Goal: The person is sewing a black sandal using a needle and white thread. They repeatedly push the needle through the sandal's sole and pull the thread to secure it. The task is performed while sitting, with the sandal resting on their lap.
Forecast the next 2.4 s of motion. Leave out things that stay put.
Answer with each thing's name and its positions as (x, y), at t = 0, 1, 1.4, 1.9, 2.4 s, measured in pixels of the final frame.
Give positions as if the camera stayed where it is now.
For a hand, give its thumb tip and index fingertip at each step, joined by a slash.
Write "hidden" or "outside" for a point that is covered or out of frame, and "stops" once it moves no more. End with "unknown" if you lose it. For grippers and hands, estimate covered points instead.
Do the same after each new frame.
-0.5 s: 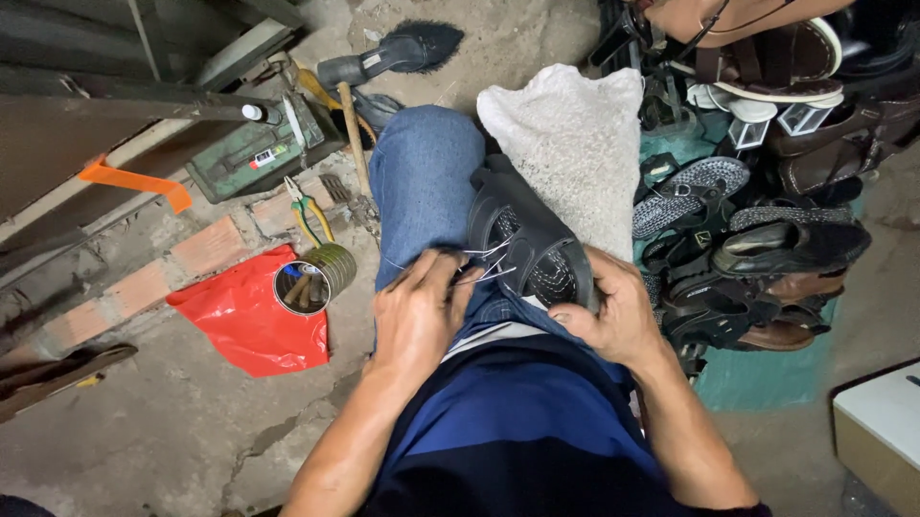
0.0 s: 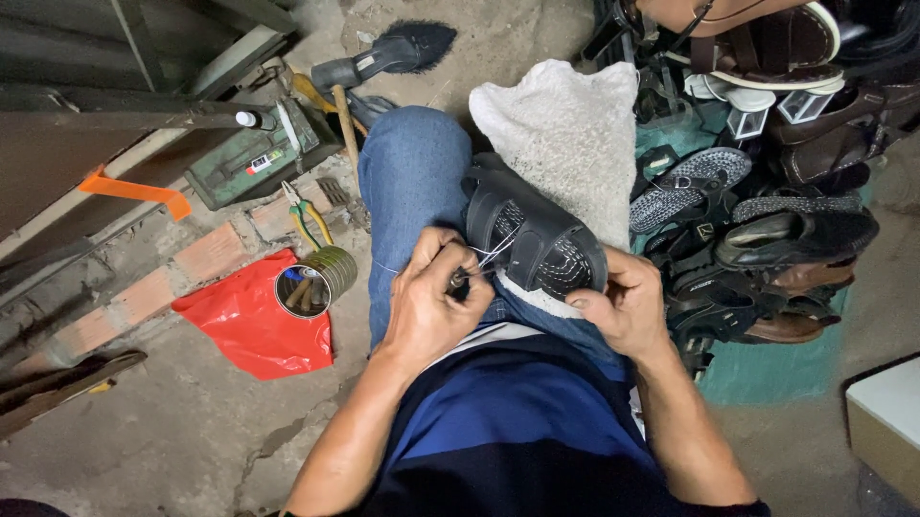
black sandal: (535, 238) (507, 237) (507, 237) (497, 241) (530, 238)
sewing awl needle with dark handle: (459, 281) (341, 258) (164, 312) (438, 283) (502, 300)
white thread: (492, 253) (437, 255) (467, 246) (475, 251) (494, 285)
left hand: (476, 268)/(469, 274) (365, 288)/(346, 281) (182, 296)/(184, 293) (459, 275)/(454, 265) (517, 304)/(528, 265)
right hand: (568, 295)/(585, 292) (566, 284)/(553, 285) (759, 184)/(739, 184) (548, 266)/(541, 224) (655, 246)/(661, 271)

